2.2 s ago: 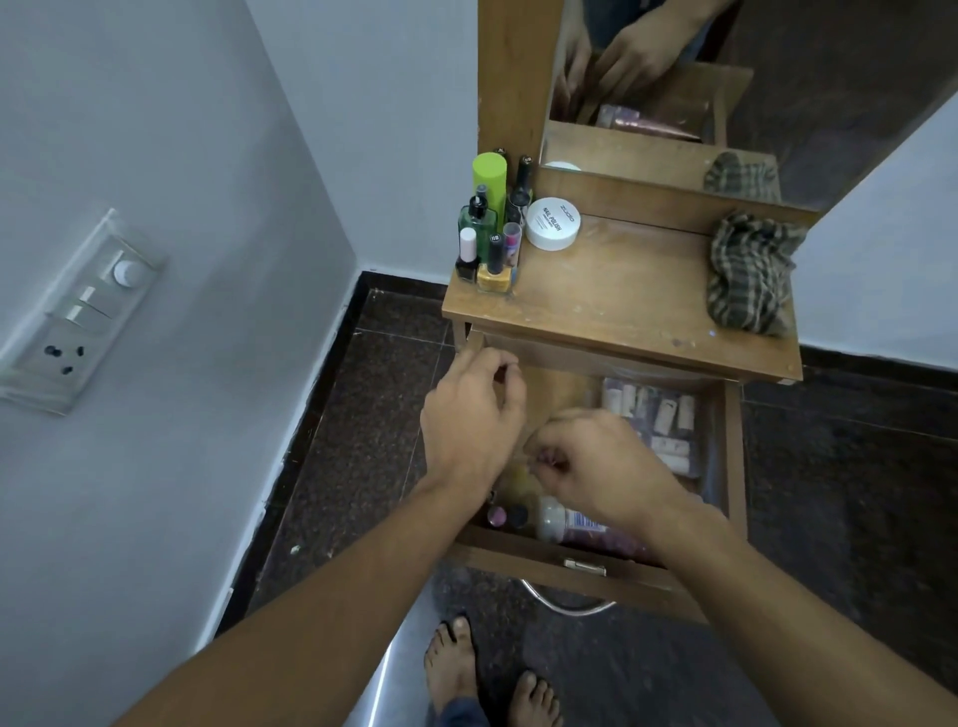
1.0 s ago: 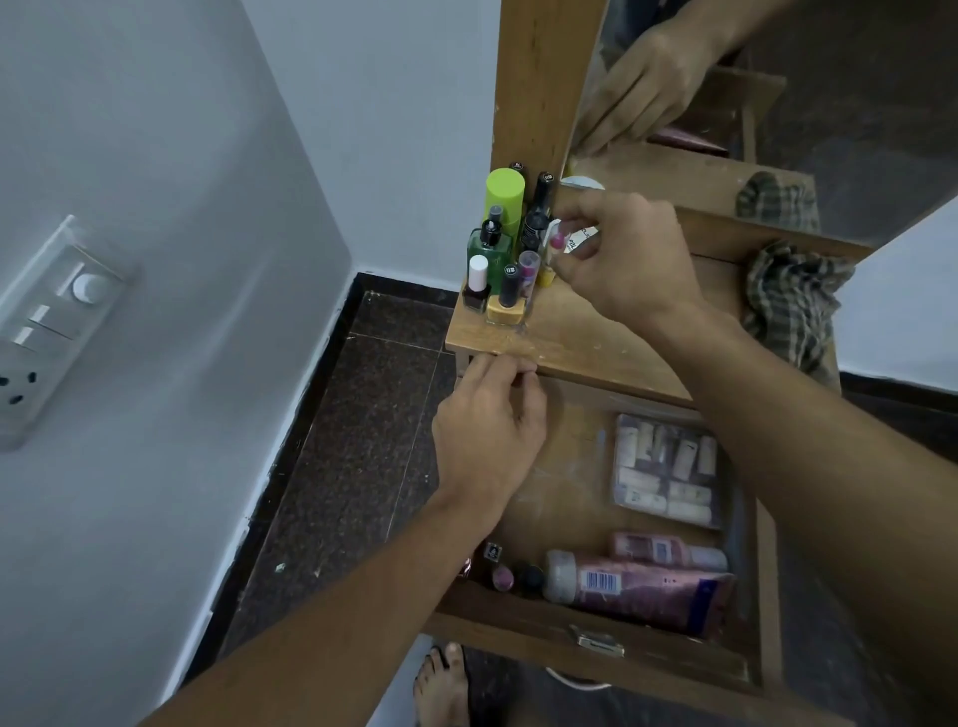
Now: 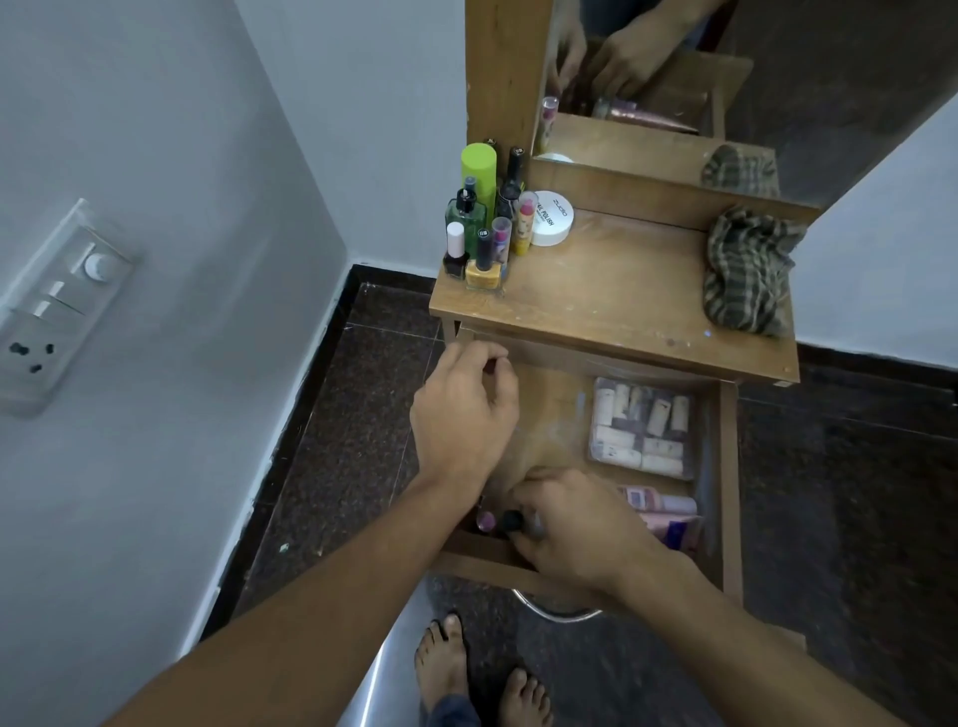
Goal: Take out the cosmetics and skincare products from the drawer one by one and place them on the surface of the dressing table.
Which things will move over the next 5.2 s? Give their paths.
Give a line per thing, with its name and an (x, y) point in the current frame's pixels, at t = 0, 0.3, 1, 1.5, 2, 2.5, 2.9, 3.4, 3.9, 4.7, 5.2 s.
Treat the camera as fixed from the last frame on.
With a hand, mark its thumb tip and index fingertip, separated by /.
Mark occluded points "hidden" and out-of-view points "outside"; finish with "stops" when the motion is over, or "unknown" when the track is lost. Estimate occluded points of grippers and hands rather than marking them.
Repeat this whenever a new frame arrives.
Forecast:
small bottle with round black cap: (512, 522) (561, 391) (524, 239) (519, 232) stops
red and pink lip balm: (485, 522) (485, 522) (485, 522) (485, 522) (484, 520) (535, 431) (514, 279) (509, 252) stops
square lipstick with black base: (476, 499) (476, 499) (476, 499) (476, 499) (476, 499) (476, 499) (476, 499) (476, 499) (476, 499) (482, 496) (524, 339)
left hand: (501, 359)/(505, 355) (503, 350)/(507, 345) (525, 289)/(522, 280) (514, 298)/(515, 290) (471, 343)/(476, 338) (480, 347)/(483, 337) (521, 305)/(514, 295) (516, 286)/(511, 283) (507, 297)/(505, 292) (469, 333)/(472, 334) (489, 334)/(484, 321)
right hand: (513, 534)/(520, 526) (557, 405)/(563, 397) (526, 232)/(532, 229) (546, 249)/(561, 228) (478, 521)/(497, 504) (531, 430)/(550, 435) (529, 253)/(541, 264) (507, 243)/(526, 247) (522, 279)/(548, 275) (466, 502)/(479, 497) (525, 336)/(536, 319)

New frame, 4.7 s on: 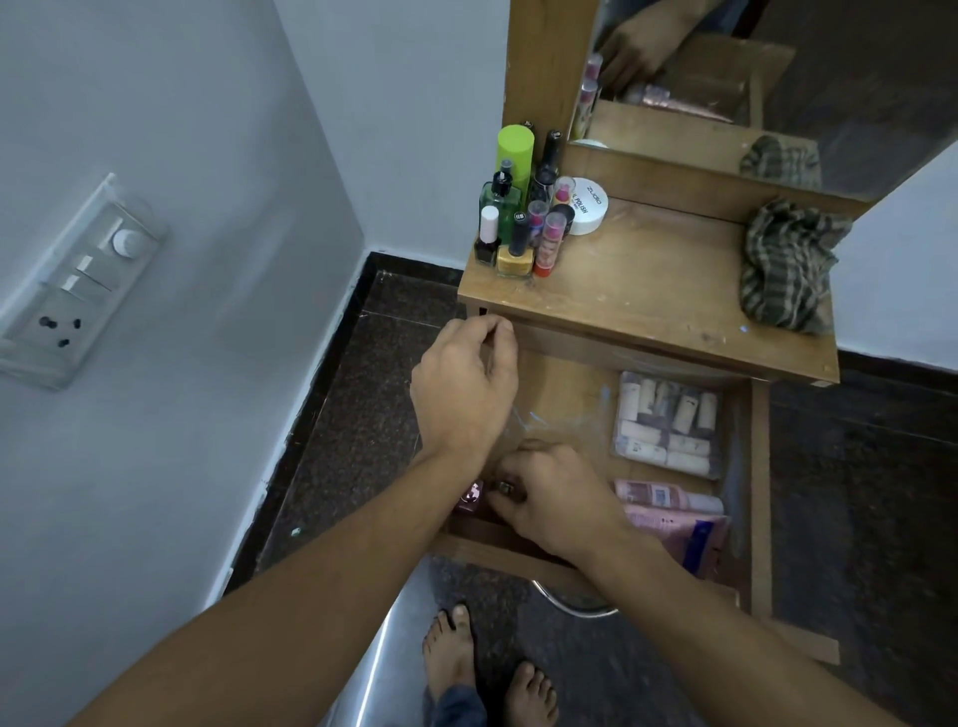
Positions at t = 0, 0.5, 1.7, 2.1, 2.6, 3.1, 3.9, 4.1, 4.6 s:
square lipstick with black base: (506, 487) (557, 328) (544, 268) stops
pink perfume bottle: (472, 496) (472, 496) (472, 496) (471, 493) (509, 401) (486, 255) stops
left hand: (501, 321)/(503, 322) (521, 322)/(516, 309) (531, 287)/(523, 288) (452, 324)/(466, 352) (446, 345)/(460, 333) (507, 277)/(474, 260) (509, 289)/(462, 263) (475, 321)/(462, 316) (624, 459)/(609, 451)
right hand: (491, 493)/(503, 487) (560, 325)/(572, 308) (520, 432)/(524, 402) (464, 503)/(456, 480) (506, 387)/(511, 384) (483, 205)/(495, 226) (564, 198)/(573, 222) (680, 397)/(676, 400) (669, 493)/(675, 480)

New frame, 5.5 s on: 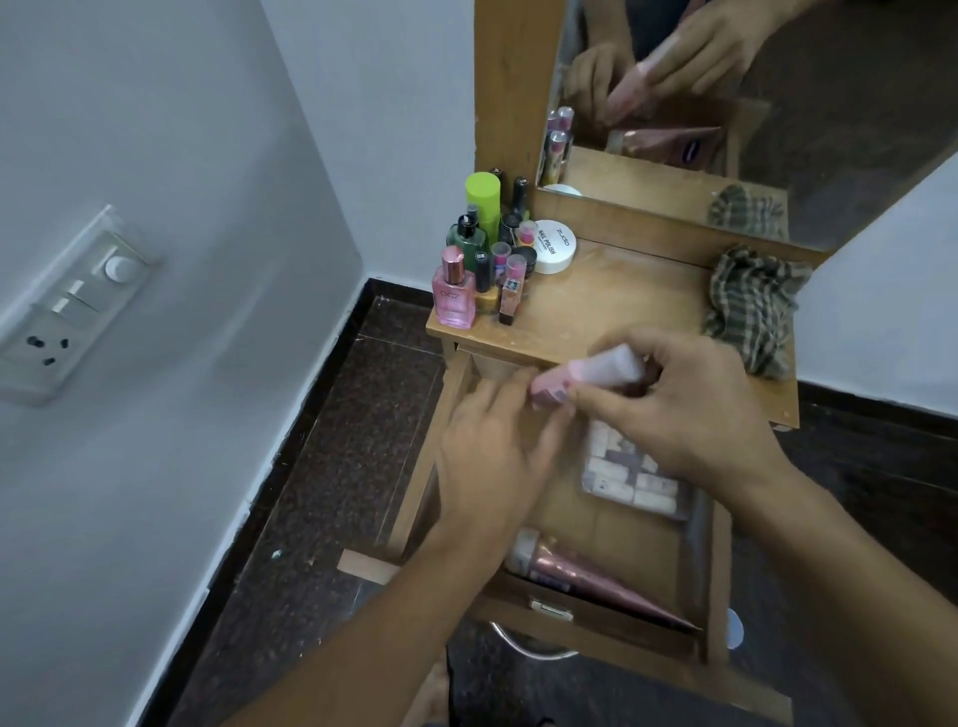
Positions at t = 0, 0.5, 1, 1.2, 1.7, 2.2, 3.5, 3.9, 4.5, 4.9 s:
pink bottle with white cap: (587, 375) (514, 300) (503, 295) stops
large pink lotion tube: (591, 582) (591, 582) (591, 582) (591, 582) (574, 568) (591, 567) (642, 245) (589, 227) (578, 231) (570, 232)
left hand: (567, 403)/(537, 376) (529, 342)/(493, 327) (514, 334)/(486, 329) (513, 340)/(486, 329) (503, 402)/(483, 393) (581, 555)/(548, 517) (653, 314)/(605, 299) (631, 341)/(594, 322) (609, 362)/(586, 342) (596, 359)/(576, 349)
right hand: (563, 391)/(586, 369) (506, 298)/(531, 280) (488, 296)/(518, 272) (488, 310)/(521, 281) (589, 594)/(610, 570) (607, 592)/(632, 592) (664, 208)/(668, 205) (592, 185)/(600, 171) (584, 167)/(605, 162) (544, 148)/(589, 189)

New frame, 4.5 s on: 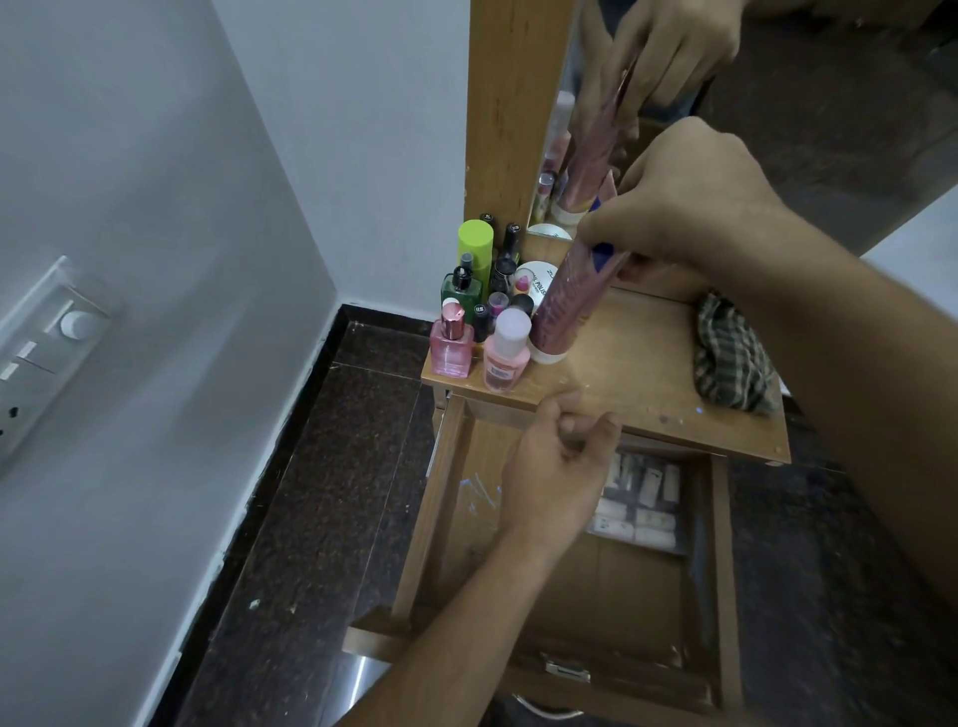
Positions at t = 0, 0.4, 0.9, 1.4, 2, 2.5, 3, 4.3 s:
clear plastic box of white tubes: (636, 499) (636, 499) (634, 494) (608, 505) (617, 516) (652, 409) (644, 408) (635, 338)
green checked cloth: (732, 357) (732, 357) (732, 357) (732, 357) (732, 357) (732, 357) (732, 357) (747, 327)
left hand: (616, 415)/(588, 391) (603, 413)/(578, 397) (602, 492)/(583, 476) (580, 497)/(564, 476) (588, 510)/(566, 482) (615, 424)/(608, 405) (625, 441)/(599, 387) (624, 496)/(617, 463)
right hand: (587, 227)/(607, 220) (551, 212)/(594, 249) (634, 535)/(658, 520) (639, 529)/(660, 535) (654, 557)/(670, 545) (693, 435)/(690, 431) (648, 454)/(702, 390) (724, 364)/(749, 353)

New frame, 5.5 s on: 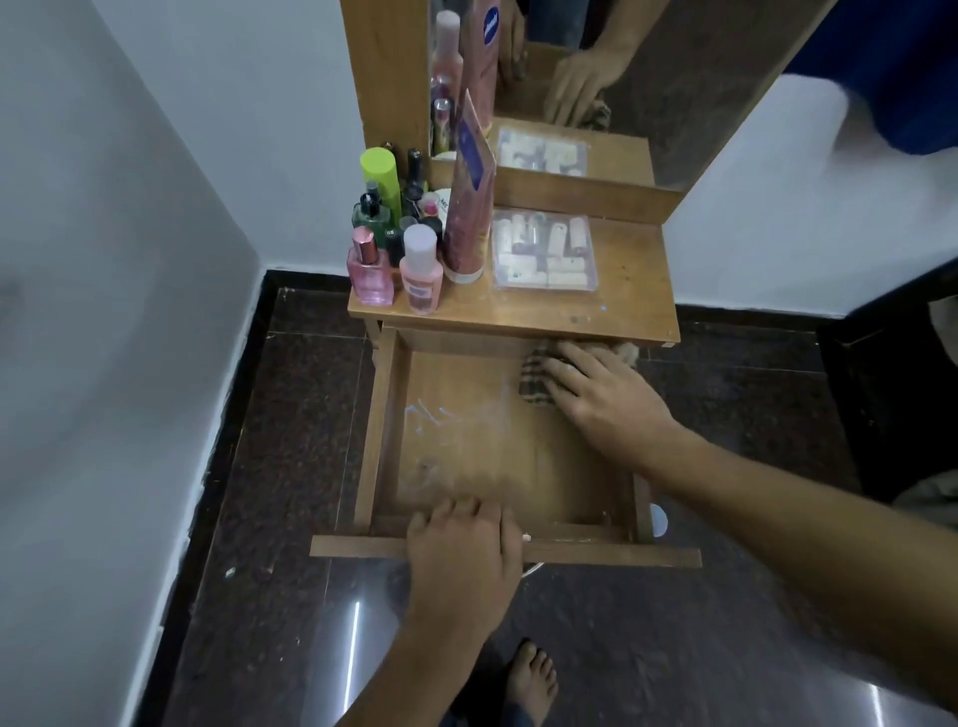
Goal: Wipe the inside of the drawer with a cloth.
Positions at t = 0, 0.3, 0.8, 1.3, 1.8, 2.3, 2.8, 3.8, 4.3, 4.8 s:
green checked cloth: (548, 375) (571, 386) (585, 417) (587, 495) (578, 457) (550, 500) (517, 505) (411, 380) (411, 369) (396, 446)
left hand: (502, 520)/(493, 549) (500, 512)/(486, 547) (494, 511)/(472, 547) (489, 515)/(470, 550) (476, 483)/(473, 509) (352, 471)/(352, 497) (347, 461)/(350, 486) (356, 468)/(359, 501) (360, 463)/(366, 494) (369, 482)/(366, 500)
right hand: (573, 392)/(562, 378) (594, 404)/(583, 380) (585, 448)/(605, 439) (592, 511)/(606, 508) (586, 440)/(556, 442) (576, 493)/(558, 483) (543, 507)/(515, 513) (388, 397)/(376, 385) (383, 354)/(397, 356) (370, 464)/(369, 481)

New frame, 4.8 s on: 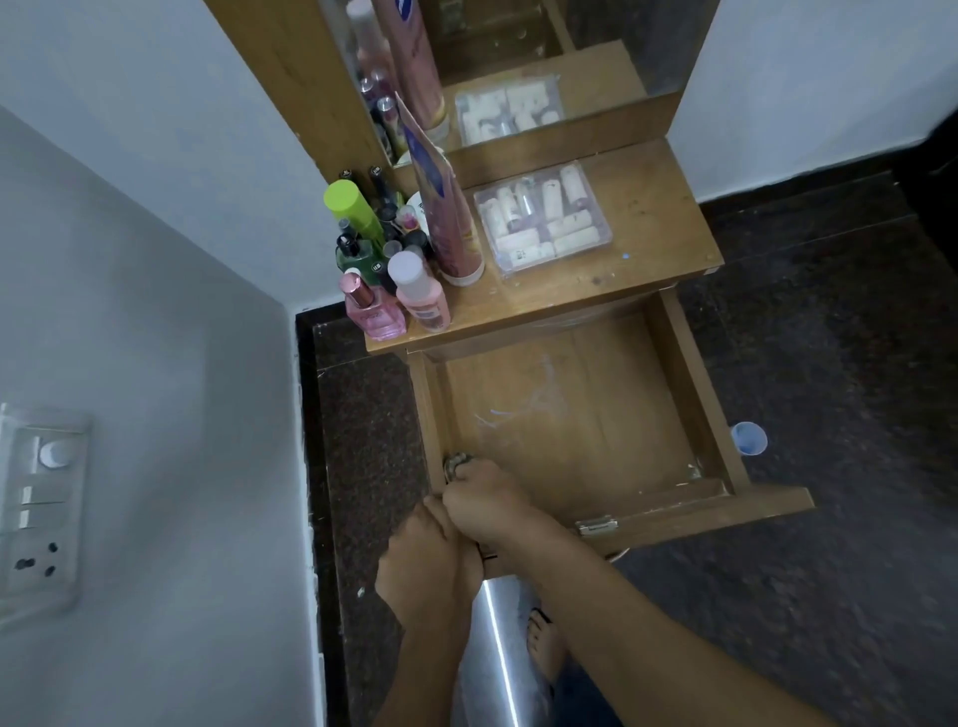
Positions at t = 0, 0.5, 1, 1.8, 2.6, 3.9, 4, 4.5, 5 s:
green checked cloth: (457, 468) (607, 343) (623, 318) (518, 344) (457, 415) (580, 357) (576, 355) (506, 380) (485, 390)
left hand: (444, 507)/(447, 522) (430, 496)/(445, 512) (431, 499)/(444, 515) (431, 495)/(454, 527) (429, 495)/(450, 529) (430, 491)/(438, 515) (429, 492)/(437, 515) (429, 492)/(436, 515) (437, 486)/(436, 516)
right hand: (438, 492)/(443, 506) (614, 318)/(621, 317) (599, 324)/(635, 298) (462, 352)/(498, 338) (464, 437)/(448, 431) (572, 396)/(579, 341) (573, 400)/(574, 343) (531, 407)/(488, 367) (525, 404)/(467, 382)

